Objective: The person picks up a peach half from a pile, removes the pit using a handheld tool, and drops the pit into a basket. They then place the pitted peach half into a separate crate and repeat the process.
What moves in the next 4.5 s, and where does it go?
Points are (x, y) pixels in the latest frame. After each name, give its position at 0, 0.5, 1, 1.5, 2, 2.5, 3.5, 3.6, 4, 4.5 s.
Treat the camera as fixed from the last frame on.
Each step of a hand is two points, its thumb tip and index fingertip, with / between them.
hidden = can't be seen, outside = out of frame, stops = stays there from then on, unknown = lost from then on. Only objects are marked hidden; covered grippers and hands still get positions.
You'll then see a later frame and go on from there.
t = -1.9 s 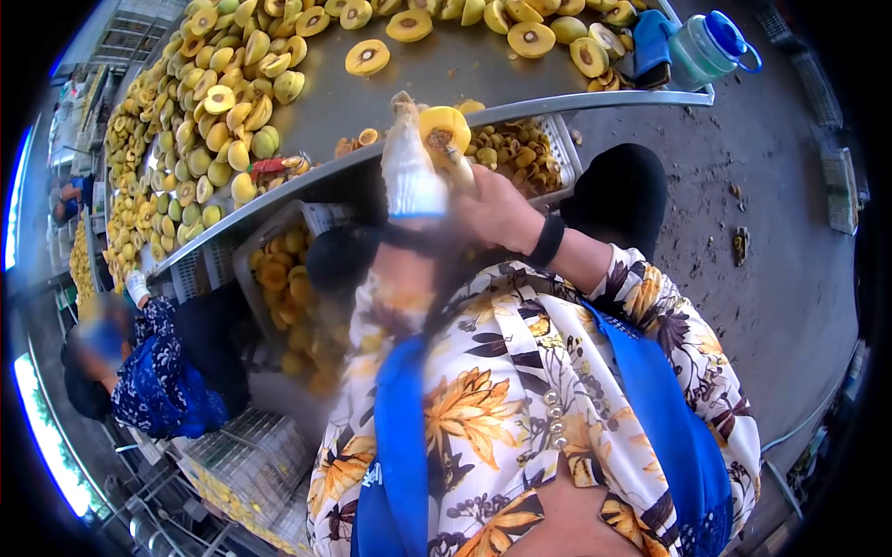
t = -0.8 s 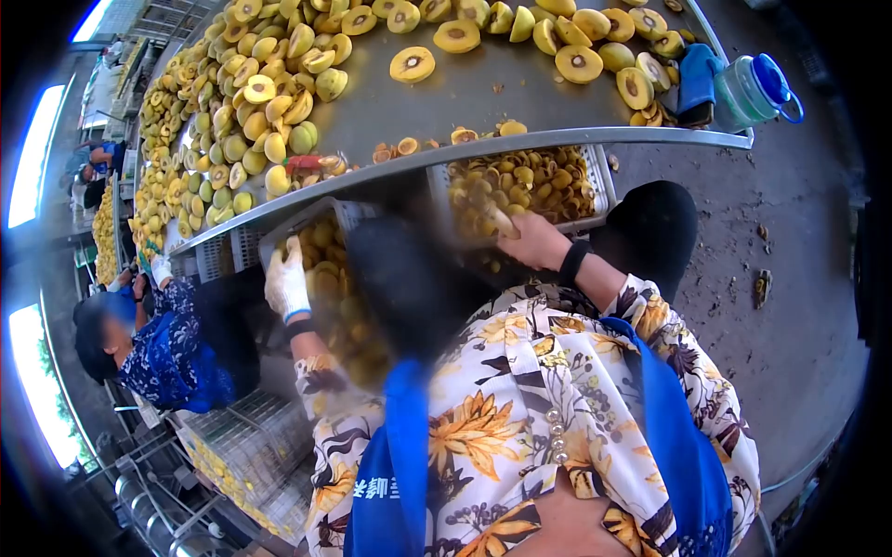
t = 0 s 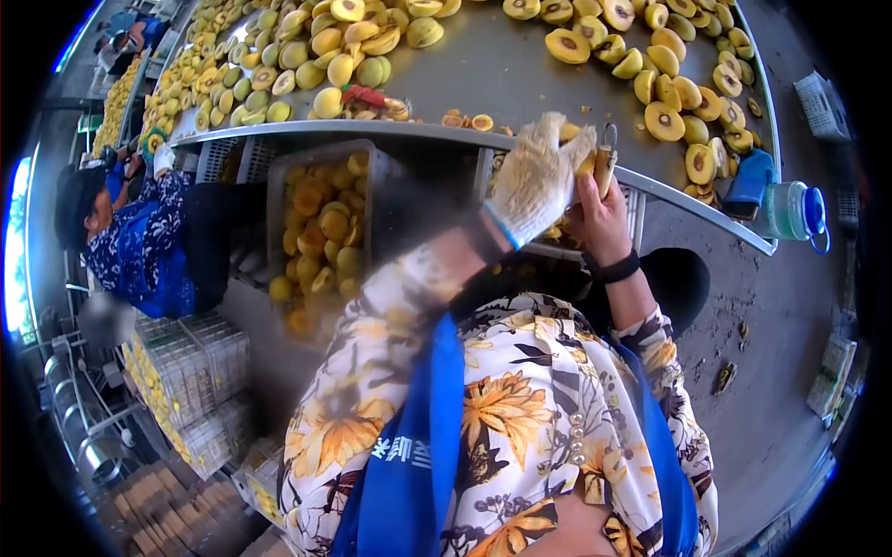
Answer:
wooden-handled pitting tool: (605, 163) (547, 195) (537, 213) (532, 215) (530, 224) (541, 225) (589, 235) (612, 228) (603, 192) (550, 205)
yellow peach half: (576, 146) (515, 187) (534, 191) (529, 187) (534, 192) (544, 192) hidden hidden hidden hidden
yellow peach half: (567, 46) (567, 46) (567, 46) (567, 46) (567, 46) (567, 46) (580, 51) (586, 71) (559, 183) (535, 187)
left hand: (579, 166)/(582, 131) (500, 155)/(523, 164) (529, 180)/(528, 170) (509, 148)/(525, 152) (520, 153)/(529, 159) (529, 148)/(543, 166) (600, 72)/(591, 52) (602, 94)/(597, 71) (561, 166)/(575, 157) (531, 151)/(542, 154)
right hand: (582, 176)/(576, 167) (540, 216)/(554, 202) (533, 253)/(546, 244) (527, 245)/(532, 241) (525, 258)/(519, 249) (523, 263)/(521, 254) (576, 255)/(585, 238) (592, 237)/(595, 227) (585, 203)/(572, 207) (543, 236)/(558, 230)

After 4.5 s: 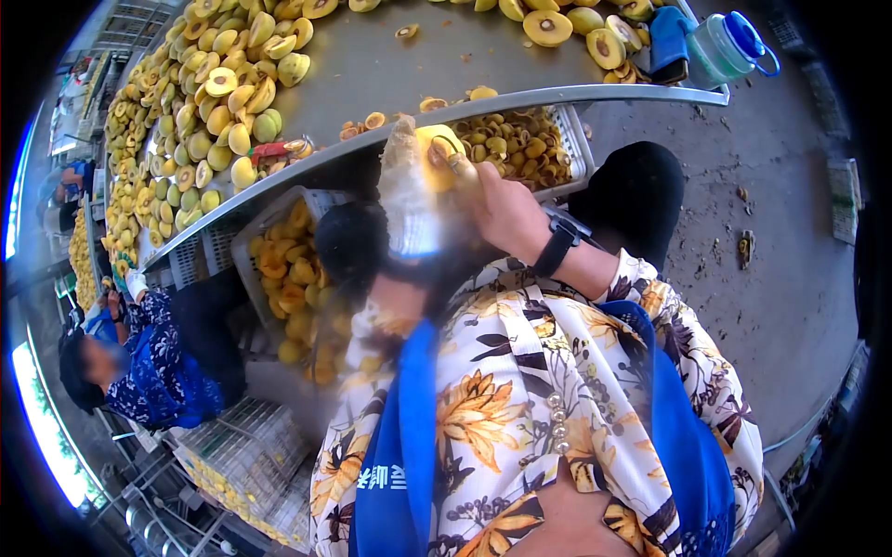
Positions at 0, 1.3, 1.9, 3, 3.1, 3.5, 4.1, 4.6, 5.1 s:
wooden-handled pitting tool: (459, 167) (464, 177) hidden (488, 140) (489, 139) (475, 164) (466, 166) (476, 160) (469, 180)
yellow peach half: (439, 156) (348, 173) hidden hidden hidden hidden hidden hidden hidden
yellow peach half: (546, 26) (546, 26) (546, 26) (462, 120) (469, 120) (470, 139) (457, 138) (449, 132) (461, 133)
left hand: (402, 128)/(423, 123) (312, 147)/(345, 156) (545, 44)/(521, 23) (428, 90)/(445, 90) (434, 89)/(450, 88) (464, 109)/(475, 106) (437, 101)/(445, 108) (376, 90)/(451, 97) (441, 96)/(450, 107)
right hand: (466, 200)/(480, 186) (465, 218)/(461, 214) (501, 193)/(503, 184) (500, 179)/(512, 157) (499, 183)/(512, 161) (492, 204)/(497, 187) (465, 205)/(464, 191) (476, 200)/(468, 192) (459, 213)/(459, 204)

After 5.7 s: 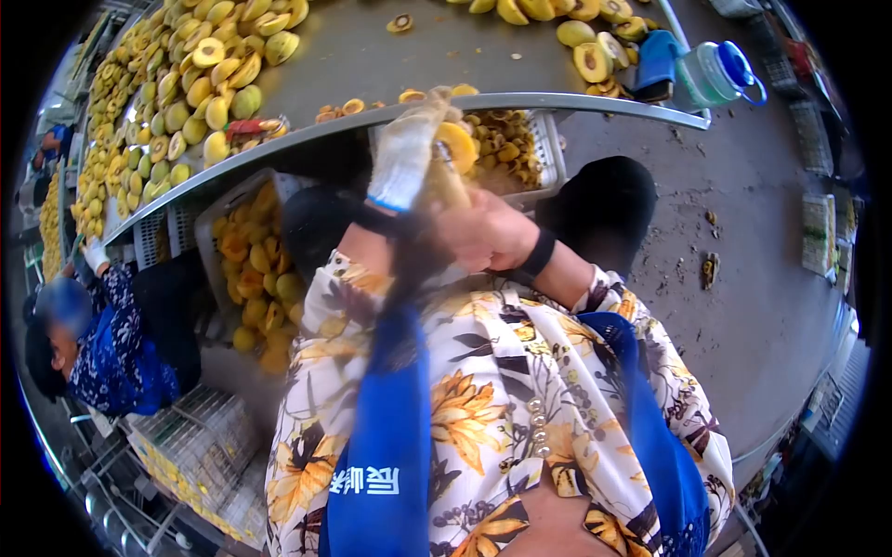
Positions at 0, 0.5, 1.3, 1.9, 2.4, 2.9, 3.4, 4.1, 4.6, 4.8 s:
wooden-handled pitting tool: (449, 181) (441, 166) (416, 141) (495, 121) (474, 123) (451, 126) (458, 168) (442, 192) (449, 200) (451, 198)
yellow peach half: (454, 148) (443, 137) (388, 166) (234, 239) hidden hidden hidden hidden hidden hidden
yellow peach half: (591, 61) (591, 61) (591, 61) (591, 61) (600, 75) (430, 146) (437, 151) (432, 162) (445, 163) (433, 150)
left hand: (439, 96)/(457, 110) (409, 95)/(434, 110) (348, 145)/(381, 146) (226, 218)/(221, 220) (289, 218)/(276, 208) (384, 119)/(430, 118) (408, 124)/(428, 123) (408, 130)/(428, 138) (435, 130)/(446, 136) (423, 118)/(449, 132)
right hand: (442, 225)/(436, 209) (430, 219)/(428, 206) (404, 176)/(413, 154) (493, 143)/(502, 137) (604, 61)/(600, 51) (442, 149)/(460, 119) (463, 195)/(478, 186) (444, 219)/(455, 210) (441, 230)/(443, 231) (440, 228)/(447, 227)

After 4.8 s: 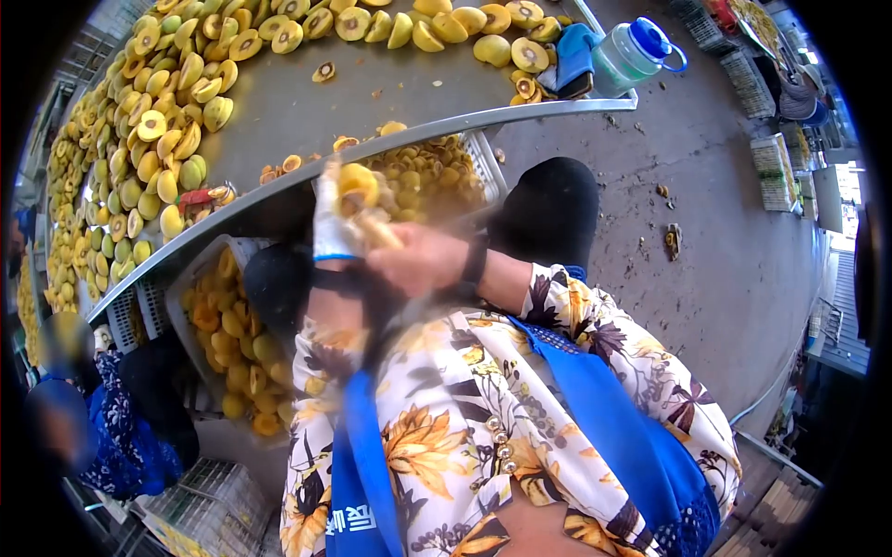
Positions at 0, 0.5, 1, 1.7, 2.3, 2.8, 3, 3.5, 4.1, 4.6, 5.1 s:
wooden-handled pitting tool: (376, 230) (510, 38) (409, 70) (416, 209) (384, 225) (373, 234) (373, 236) (382, 238) (411, 119) (480, 20) (450, 73)
yellow peach half: (528, 54) (523, 53) (411, 102) (339, 207) (360, 212) (356, 208) (361, 212) (377, 203) hidden hidden hidden
yellow peach half: (492, 50) (492, 50) (492, 50) (492, 50) (492, 50) (492, 50) (492, 50) (492, 50) (492, 50) (486, 43) (234, 166)
left hand: (338, 159)/(365, 167) (201, 327)/(195, 346) (272, 179)/(316, 174) (301, 191)/(331, 182) (330, 200)/(348, 184) (319, 194)/(347, 195) (334, 184)/(354, 191) (358, 177)/(370, 175) (185, 289)/(189, 311) (201, 283)/(194, 278) (346, 103)/(335, 101)
right hand: (371, 261)/(379, 259) (505, 59)/(525, 41) (409, 132)/(399, 55) (416, 237)/(430, 223) (394, 257)/(408, 246) (378, 266)/(391, 257) (381, 266)/(392, 258) (383, 274)/(391, 270) (442, 136)/(422, 124) (480, 44)/(496, 24) (435, 103)/(436, 82)

